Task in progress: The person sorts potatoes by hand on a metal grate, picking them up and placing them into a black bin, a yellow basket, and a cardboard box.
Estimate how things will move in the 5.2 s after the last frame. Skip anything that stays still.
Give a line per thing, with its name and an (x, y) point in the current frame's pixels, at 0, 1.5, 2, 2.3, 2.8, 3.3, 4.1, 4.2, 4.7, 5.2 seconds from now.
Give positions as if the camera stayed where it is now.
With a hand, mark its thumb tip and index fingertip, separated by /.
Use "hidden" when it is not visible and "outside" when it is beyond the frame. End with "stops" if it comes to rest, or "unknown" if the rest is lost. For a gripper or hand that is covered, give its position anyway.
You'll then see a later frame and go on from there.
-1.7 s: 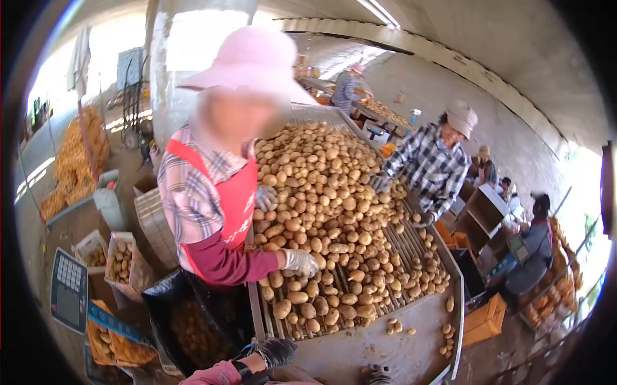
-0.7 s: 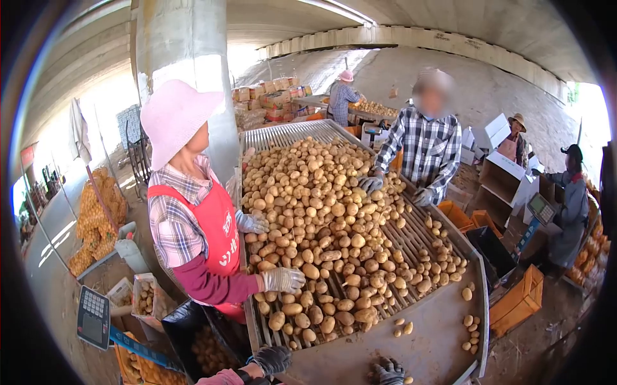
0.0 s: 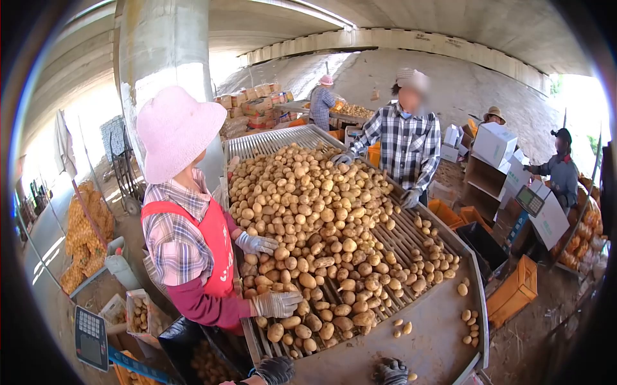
pale yellow potato: hidden hidden hidden hidden hidden hidden hidden hidden (349, 247) (361, 284)
left hand: (284, 362)/(280, 356) (292, 369)/(288, 366) (291, 370)/(286, 367) (294, 369)/(289, 365) (292, 364)/(288, 363) (310, 321)/(300, 304) (360, 319)/(357, 299) (368, 319)/(370, 299) (359, 253)/(353, 237) (358, 291)/(354, 273)
right hand: (374, 376)/(376, 365) (380, 356)/(385, 347) (383, 355)/(386, 347) (381, 356)/(384, 350) (388, 352)/(390, 344) (408, 340)/(415, 331) stops

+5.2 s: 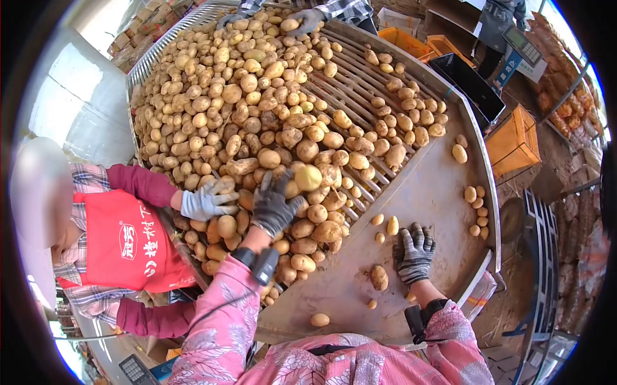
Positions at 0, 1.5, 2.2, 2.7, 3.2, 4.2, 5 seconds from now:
pale yellow potato: (308, 178) (400, 221) stops
left hand: (303, 197)/(287, 170) (306, 214)/(289, 192) (331, 211)/(325, 191) (320, 153)/(311, 132) (365, 277)/(367, 252) (249, 282)/(228, 266) (246, 270)/(229, 251)

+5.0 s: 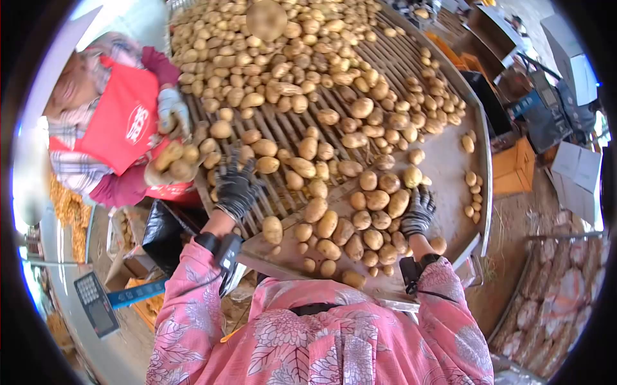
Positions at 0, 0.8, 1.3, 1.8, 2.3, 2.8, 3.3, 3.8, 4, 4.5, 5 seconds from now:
large round potato: (362, 108) (362, 108) (362, 108) (362, 108) (362, 108) (365, 108) (376, 150) (291, 219) (287, 227) (233, 282) (219, 325)
left hand: (259, 181)/(248, 157) (272, 157)/(268, 147) (311, 173)/(297, 151) (270, 118)/(254, 98) (311, 109)/(306, 91) (368, 116)/(367, 97) (387, 150)/(383, 135) (278, 192)/(301, 196) (261, 200)/(292, 206) (198, 244)/(224, 248) (196, 318)/(210, 312)
right hand: (414, 202)/(417, 188) (412, 201)/(416, 186) (410, 204)/(416, 188) (411, 201)/(416, 187) (412, 200)/(416, 188) (410, 203)/(415, 188) (411, 203)/(417, 187) (414, 187)/(422, 171) (402, 178)/(412, 159) (408, 181)/(418, 167) (313, 183)/(316, 164)

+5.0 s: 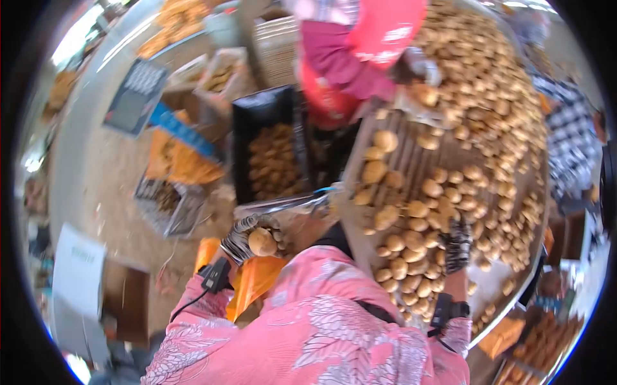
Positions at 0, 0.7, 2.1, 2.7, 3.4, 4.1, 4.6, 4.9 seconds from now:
large oval potato: (387, 218) (387, 218) (387, 218) (364, 226) (264, 228) (317, 235) (378, 241) (348, 244)
left hand: (248, 215)/(270, 225) (280, 250)/(278, 250) (396, 237)/(396, 234) (375, 197)/(389, 217) (262, 200)/(281, 210) (325, 210)/(338, 223) (390, 208)/(406, 218) (360, 216)/(378, 219)
right hand: (449, 220)/(457, 210) (454, 205)/(448, 198) (455, 282)/(465, 277) (402, 257)/(411, 239) (419, 249)/(422, 225) (395, 230)/(387, 207) (399, 221)/(412, 198) (384, 235)/(392, 206)

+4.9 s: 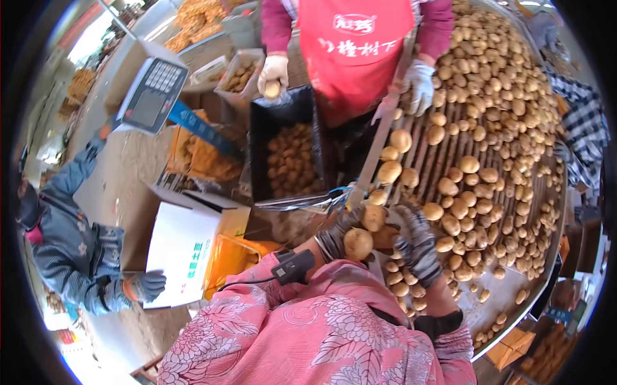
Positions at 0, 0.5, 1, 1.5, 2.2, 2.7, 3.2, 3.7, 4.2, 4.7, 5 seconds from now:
large oval potato: (358, 244) (225, 272) hidden hidden hidden hidden hidden hidden hidden hidden hidden
knobby pear-shaped potato: hidden hidden hidden hidden (445, 266) (445, 250) (443, 245) (429, 242) (406, 218) (400, 246) (394, 242)
round brown potato: hidden hidden (467, 270) (467, 270) (467, 270) (471, 261) (456, 265) (448, 251) hidden hidden hidden
left hand: (369, 215)/(388, 218) (222, 252)/(229, 256) (386, 248)/(385, 236) (421, 273)/(429, 264) (448, 246)/(441, 258) (448, 222)/(454, 233) (443, 234)/(445, 233) (429, 218)/(436, 221) (414, 228)/(416, 223) (397, 227)/(404, 228) (397, 225)/(404, 226)
right hand: (393, 236)/(403, 206) (468, 255)/(461, 248) (433, 306)/(449, 291) (454, 305)/(467, 299) (453, 283)/(467, 272) (471, 271)/(486, 258) (460, 274)/(476, 259) (448, 261)/(465, 244) (422, 236)/(426, 230) (465, 239)/(464, 238) (485, 277)/(490, 271)

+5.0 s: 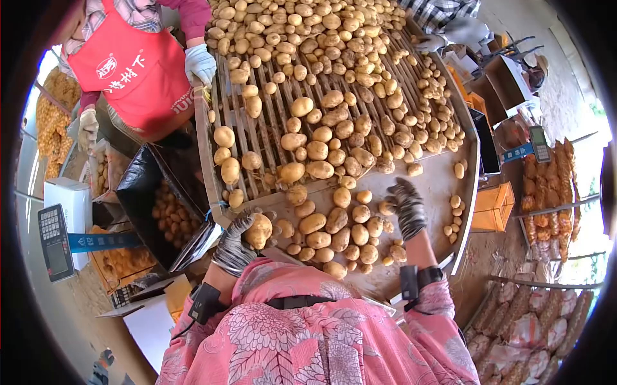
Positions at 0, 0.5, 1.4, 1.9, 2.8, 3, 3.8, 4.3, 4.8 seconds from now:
knobby pear-shaped potato: (257, 231) (252, 242) (198, 280) hidden hidden hidden hidden hidden hidden
handful of yellow potatoes: (226, 154) (226, 154) (226, 154) (226, 154) (231, 154) (225, 146) (225, 176) hidden hidden
left hand: (246, 216)/(258, 210) (246, 215)/(255, 216) (183, 263)/(195, 252) (207, 316)/(202, 312) (239, 171)/(237, 151) (228, 140)/(227, 123) (237, 171)/(243, 163) (204, 305)/(207, 307) (211, 275)/(208, 280)
right hand: (393, 187)/(396, 178) (321, 210)/(315, 189) (314, 196)/(308, 187) (337, 208)/(333, 192) (340, 242)/(337, 219) (339, 238)/(337, 218) (338, 234)/(338, 220) (339, 233)/(337, 219) (333, 191)/(333, 181)

